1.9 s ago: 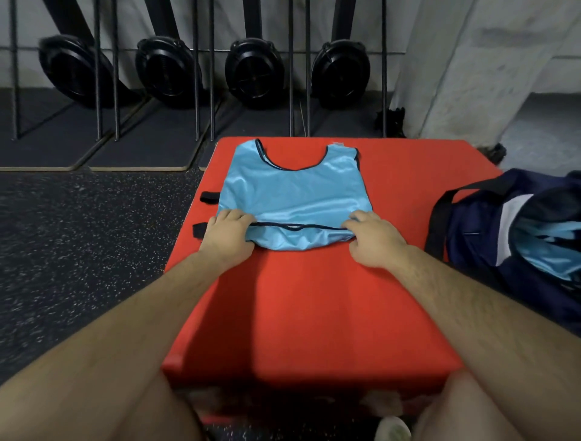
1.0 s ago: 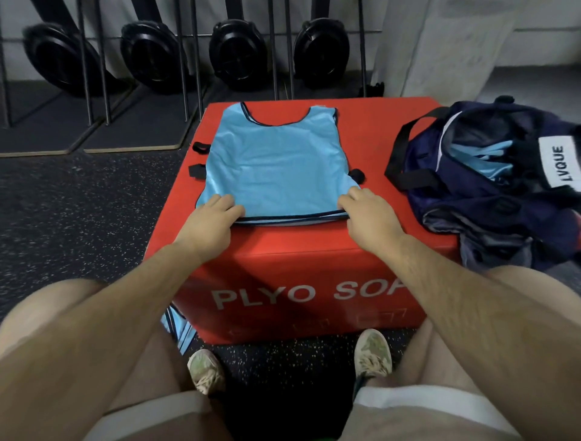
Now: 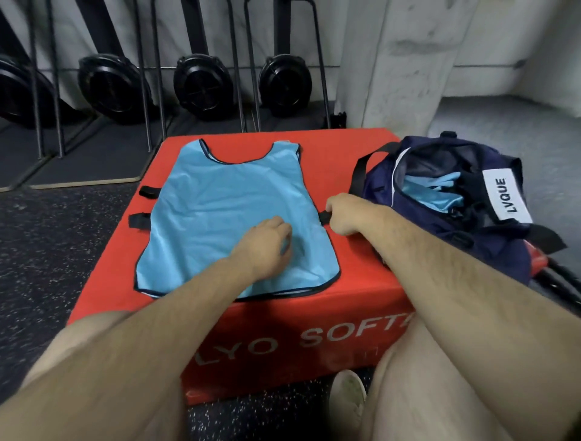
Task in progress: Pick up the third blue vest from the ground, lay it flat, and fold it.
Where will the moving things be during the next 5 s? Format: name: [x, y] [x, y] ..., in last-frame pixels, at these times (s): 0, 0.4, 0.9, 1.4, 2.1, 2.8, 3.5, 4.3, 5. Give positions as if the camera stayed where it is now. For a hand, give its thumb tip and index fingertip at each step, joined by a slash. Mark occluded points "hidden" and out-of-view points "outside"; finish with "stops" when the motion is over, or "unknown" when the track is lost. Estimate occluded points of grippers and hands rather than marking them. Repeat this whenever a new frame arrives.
light blue vest with black trim: [236, 221] [242, 220] [241, 220] [240, 222] [238, 224] [239, 223] [242, 221] [252, 223] [271, 226]
left hand: [289, 246]/[284, 243] [295, 216]/[292, 214] [289, 196]/[288, 196] [288, 197]/[297, 196] [291, 195]/[299, 183] [292, 194]/[300, 185] [302, 202]/[301, 194] [260, 205]/[251, 190] [226, 208]/[227, 198]
right hand: [335, 219]/[331, 215] [349, 214]/[350, 219] [331, 203]/[325, 201] [301, 187]/[296, 175] [311, 188]/[312, 184] [313, 186]/[311, 184] [293, 176]/[290, 166] [285, 205]/[286, 191] [241, 210]/[240, 202]

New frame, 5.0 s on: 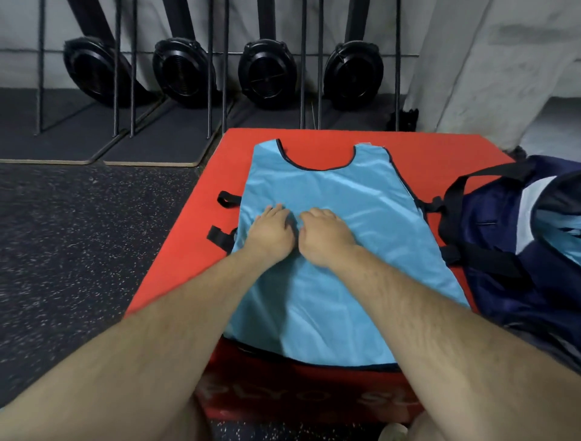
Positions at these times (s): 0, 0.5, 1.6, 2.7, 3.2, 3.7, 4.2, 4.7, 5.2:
light blue vest with black trim: [336, 250] [334, 249] [326, 246] [320, 256] [319, 256] [312, 249] [322, 242] [314, 302] [314, 264]
left hand: [287, 221]/[288, 208] [263, 215]/[260, 200] [262, 258]/[256, 241] [220, 317]/[237, 307] [242, 297]/[248, 298] [217, 281]/[219, 286] [207, 261]/[196, 271] [150, 249]/[145, 260] [222, 172]/[214, 183]
right hand: [305, 227]/[303, 216] [280, 225]/[281, 207] [267, 268]/[267, 235] [272, 318]/[279, 322] [259, 313]/[266, 305] [390, 329]/[385, 322] [452, 303]/[453, 301] [522, 290]/[520, 307] [442, 202]/[441, 213]

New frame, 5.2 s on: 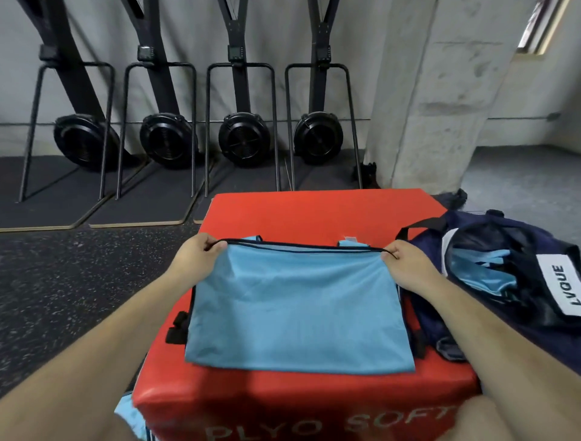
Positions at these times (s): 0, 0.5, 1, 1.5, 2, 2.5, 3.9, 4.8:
light blue vest with black trim: [298, 307] [299, 295] [299, 294] [302, 297] [292, 267] [281, 222] [289, 277] [285, 290]
left hand: [223, 241]/[217, 250] [240, 232]/[236, 239] [246, 228]/[242, 228] [249, 239]/[251, 235] [229, 213]/[230, 212] [174, 159]/[179, 146] [216, 324]/[222, 304] [237, 322]/[237, 327]
right hand: [385, 252]/[385, 260] [360, 239]/[359, 241] [359, 241]/[358, 245] [359, 246]/[361, 243] [359, 218]/[354, 210] [393, 170]/[387, 148] [358, 318]/[349, 300] [342, 313]/[355, 310]

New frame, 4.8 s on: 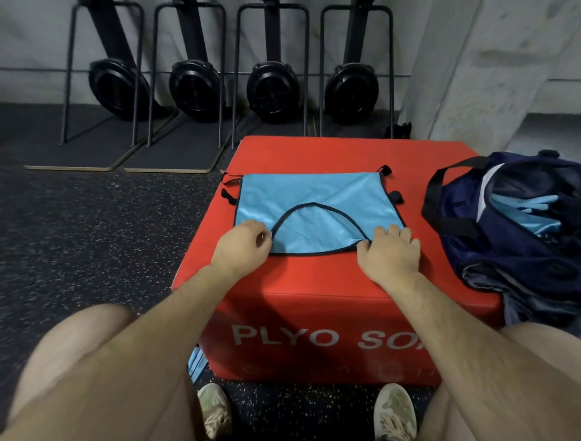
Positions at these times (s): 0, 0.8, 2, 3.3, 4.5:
light blue vest with black trim: [313, 212] [312, 219] [319, 225] [281, 233] [306, 240]
left hand: [266, 236]/[265, 241] [239, 242]/[229, 235] [232, 204]/[220, 201] [214, 173]/[221, 165] [345, 203]/[345, 185]
right hand: [368, 238]/[380, 238] [256, 257]/[259, 258] [208, 261]/[224, 244] [199, 235]/[187, 222] [333, 259]/[335, 246]

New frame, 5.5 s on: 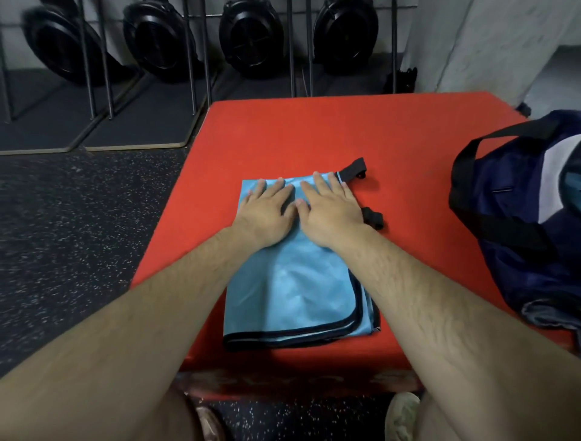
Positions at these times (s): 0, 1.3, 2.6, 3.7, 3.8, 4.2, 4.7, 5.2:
light blue vest with black trim: [298, 259] [298, 256] [292, 245] [292, 240] [292, 238] [297, 271] [297, 240] [305, 236]
left hand: [295, 203]/[291, 183] [291, 207]/[288, 186] [298, 265]/[293, 231] [323, 315]/[306, 290] [294, 301]/[298, 282] [261, 324]/[248, 318] [263, 206]/[249, 213] [275, 203]/[265, 190]
right hand: [301, 199]/[307, 179] [306, 208]/[305, 188] [310, 252]/[312, 221] [333, 299]/[331, 290] [339, 295]/[344, 292] [362, 308]/[376, 303] [341, 205]/[342, 192] [341, 199]/[340, 186]

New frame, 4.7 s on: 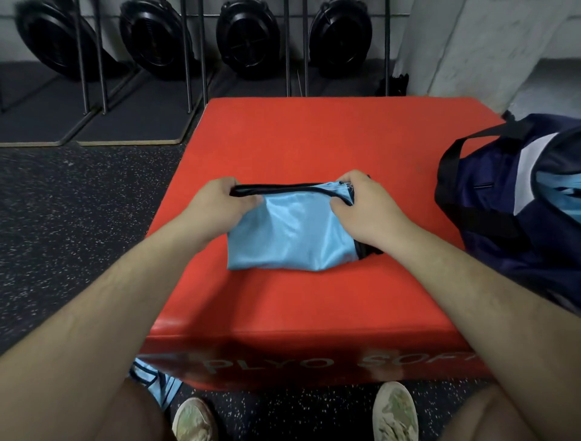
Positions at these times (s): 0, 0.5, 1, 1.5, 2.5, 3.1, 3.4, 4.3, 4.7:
light blue vest with black trim: [292, 227] [300, 225] [297, 226] [302, 226] [301, 220] [311, 239] [309, 234] [310, 220] [309, 240]
left hand: [261, 195]/[248, 201] [272, 193]/[263, 180] [300, 215]/[301, 191] [284, 204]/[281, 179] [271, 213]/[260, 202] [307, 279]/[291, 251] [305, 286]/[304, 269] [275, 247]/[280, 235] [283, 223]/[276, 222]
right hand: [335, 195]/[335, 183] [334, 191]/[334, 179] [295, 207]/[302, 191] [320, 207]/[321, 183] [344, 217]/[339, 202] [315, 255]/[320, 240] [316, 254]/[319, 241] [336, 242]/[349, 240] [340, 236]/[346, 237]

